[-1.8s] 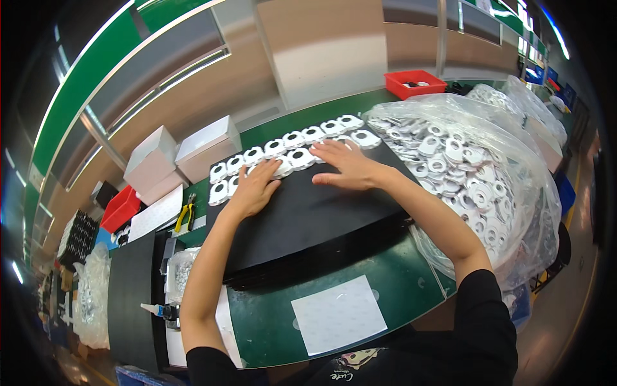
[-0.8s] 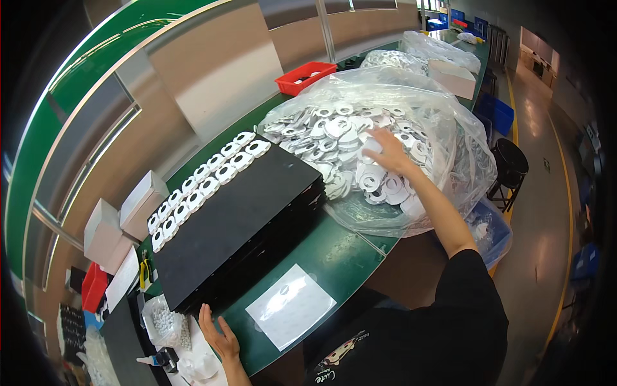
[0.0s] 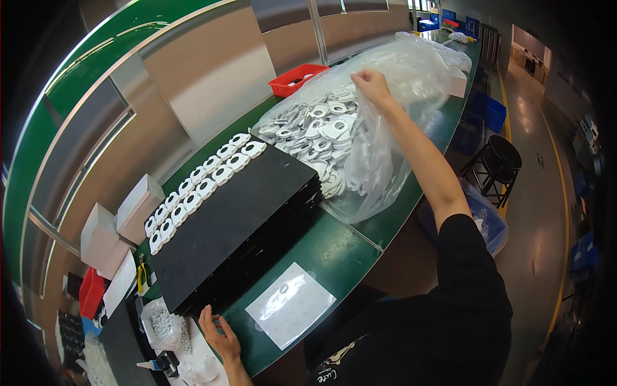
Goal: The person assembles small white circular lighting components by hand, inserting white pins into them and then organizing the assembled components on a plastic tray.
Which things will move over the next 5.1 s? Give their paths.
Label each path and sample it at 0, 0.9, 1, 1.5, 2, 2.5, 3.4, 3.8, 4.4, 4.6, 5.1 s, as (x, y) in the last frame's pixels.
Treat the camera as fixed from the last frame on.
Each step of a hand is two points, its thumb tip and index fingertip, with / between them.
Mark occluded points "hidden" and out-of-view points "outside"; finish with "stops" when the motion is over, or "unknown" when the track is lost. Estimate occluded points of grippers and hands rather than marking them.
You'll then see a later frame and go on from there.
large clear bag of white components: (357, 130) (354, 145) stops
small clear bag of white pins: (166, 326) (166, 326) (166, 326) (166, 326) (166, 326) (166, 326) (166, 326) (156, 320) (165, 338) (175, 348) (210, 339)
white ring-shaped component: hidden (319, 249) (319, 249) (319, 249) (314, 253) (305, 233) (311, 223) (316, 230) stops
right hand: (351, 76)/(354, 81) (392, 145)/(398, 122) (386, 154)/(395, 132) (360, 150)/(371, 136) (314, 249)/(304, 244) (304, 271)/(299, 261) (269, 289)/(275, 289) (267, 284)/(265, 272) (128, 371)/(123, 369) (131, 373)/(125, 368) (142, 348)/(146, 354)

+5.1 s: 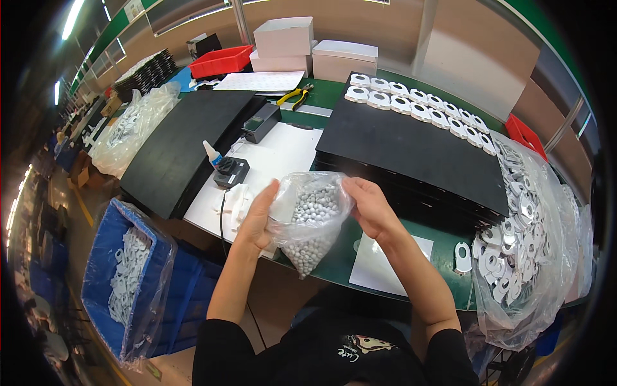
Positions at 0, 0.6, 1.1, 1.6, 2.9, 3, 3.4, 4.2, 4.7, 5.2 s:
small clear bag of white pins: (310, 220) (316, 230) (323, 228) (319, 227) (284, 192) (272, 167) (276, 140) (292, 160) stops
black plastic tray: (419, 145) (419, 145) (419, 145) (419, 145) (419, 145) (419, 145) (419, 145) (419, 145) (467, 134) (471, 114)
rows of white ring-shaped components: (419, 104) (419, 104) (419, 104) (419, 104) (419, 104) (419, 104) (419, 104) (419, 104) (479, 111) (478, 91)
left hand: (266, 178)/(291, 187) (300, 192)/(312, 197) (318, 249)/(322, 242) (303, 262)/(304, 257) (254, 196)/(251, 189) (243, 160)/(241, 155) (261, 126)/(258, 122) (329, 85)/(327, 82) (369, 93)/(373, 99) (378, 78)/(381, 83)
right hand: (344, 177)/(336, 187) (346, 186)/(350, 185) (338, 186)/(340, 203) (358, 186)/(353, 192) (297, 127)/(303, 128) (281, 101)/(288, 102) (279, 85)/(285, 86) (497, 141)/(496, 136) (520, 182)/(522, 179) (538, 162)/(538, 160)

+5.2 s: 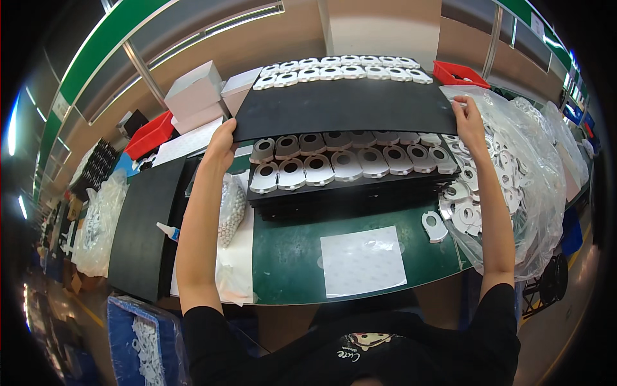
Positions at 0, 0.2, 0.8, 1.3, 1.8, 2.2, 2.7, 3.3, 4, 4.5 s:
black plastic tray: (342, 98) (344, 94) (347, 78) (364, 131) (433, 175) (495, 140) (468, 67) (435, 37) (402, 53) (405, 55)
white ring-shaped component: hidden hidden hidden hidden hidden hidden hidden (300, 36) (300, 62) (283, 42)
rows of white ring-shaped components: (339, 69) (341, 63) (337, 48) (363, 84) (437, 129) (496, 95) (463, 36) (431, 14) (402, 42) (404, 44)
left hand: (234, 118)/(243, 118) (232, 116)/(240, 117) (212, 105)/(220, 106) (223, 178)/(239, 169) (312, 234)/(318, 217) (422, 161)/(427, 150) (395, 42)/(402, 50) (314, 35)/(314, 39) (299, 64)/(299, 59) (278, 40)/(281, 37)
right hand: (454, 102)/(455, 99) (459, 101)/(459, 99) (481, 90)/(478, 87) (499, 152)/(499, 144) (534, 204)/(538, 194) (572, 198)/(571, 190) (518, 96)/(514, 92) (468, 43)/(468, 46) (430, 43)/(427, 44) (433, 49)/(433, 54)

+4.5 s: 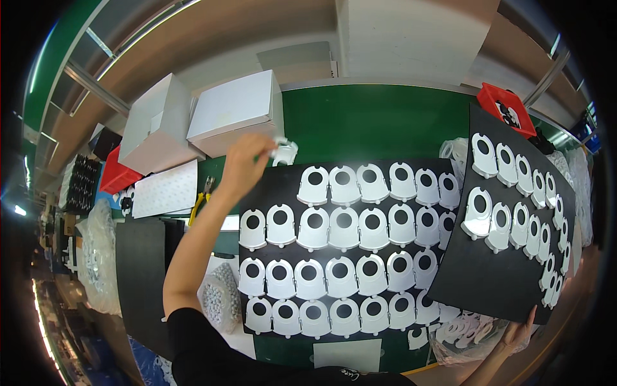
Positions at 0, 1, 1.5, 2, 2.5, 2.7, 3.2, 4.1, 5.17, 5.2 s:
black plastic tray: (509, 220) (503, 227) (500, 222) (504, 230) (507, 272) (471, 348) outside outside outside outside
white ring-shaped component: (281, 150) (269, 185) (269, 185) (277, 185) (291, 213) (291, 213) hidden hidden hidden hidden
white ring-shaped component: (284, 159) (282, 157) (249, 178) (262, 185) (262, 185) (262, 185) hidden hidden hidden hidden
rows of white ring-shaped components: (523, 203) (520, 206) (520, 202) (525, 209) (531, 231) (517, 299) outside outside stops
left hand: (266, 154)/(272, 146) (271, 158)/(274, 149) (230, 212)/(231, 202) (277, 233)/(278, 194) (259, 325)/(262, 270) outside outside outside outside outside
right hand: (535, 307)/(532, 296) (530, 321)/(528, 308) (534, 320)/(533, 306) (535, 330)/(533, 315) (523, 371)/(527, 358) outside outside outside outside outside

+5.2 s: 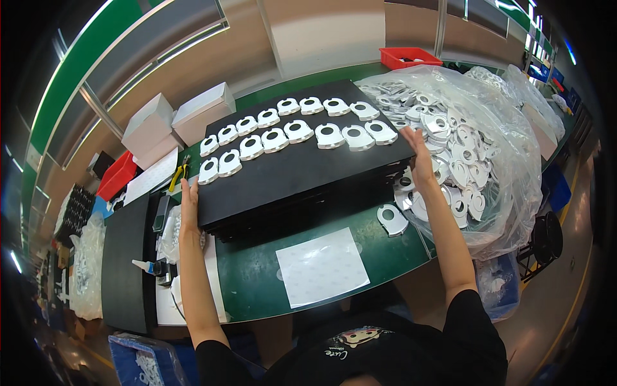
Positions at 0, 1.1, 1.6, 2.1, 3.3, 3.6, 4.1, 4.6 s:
rows of white ring-shaped components: (295, 121) (288, 106) (277, 96) (273, 101) (281, 102) (278, 102) (284, 104) (287, 106)
left hand: (180, 179)/(198, 178) (243, 134)/(224, 114) unknown
right hand: (421, 130)/(408, 128) (321, 114)/(329, 86) (298, 86)/(307, 70) (259, 92)/(266, 79) (304, 72)/(308, 63) (277, 107)/(276, 95) (302, 79)/(308, 68) (313, 79)/(321, 71)

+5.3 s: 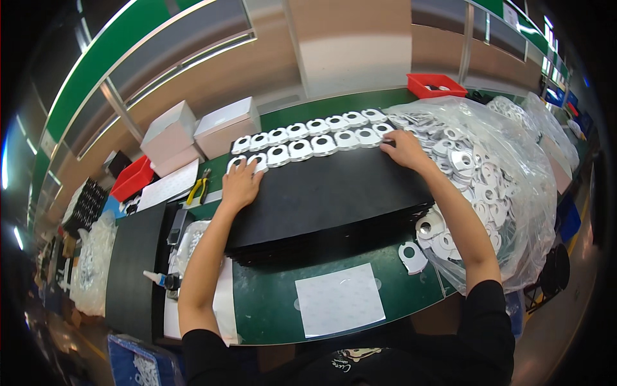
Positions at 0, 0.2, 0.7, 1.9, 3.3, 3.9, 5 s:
small clear bag of white pins: (190, 246) (190, 246) (190, 246) (187, 262) (206, 260) stops
left hand: (261, 174)/(254, 161) (257, 175)/(250, 162) (214, 304)/(190, 279) (147, 284)/(150, 284) (206, 191)/(207, 191) (214, 166)/(215, 168) (226, 174)/(230, 173)

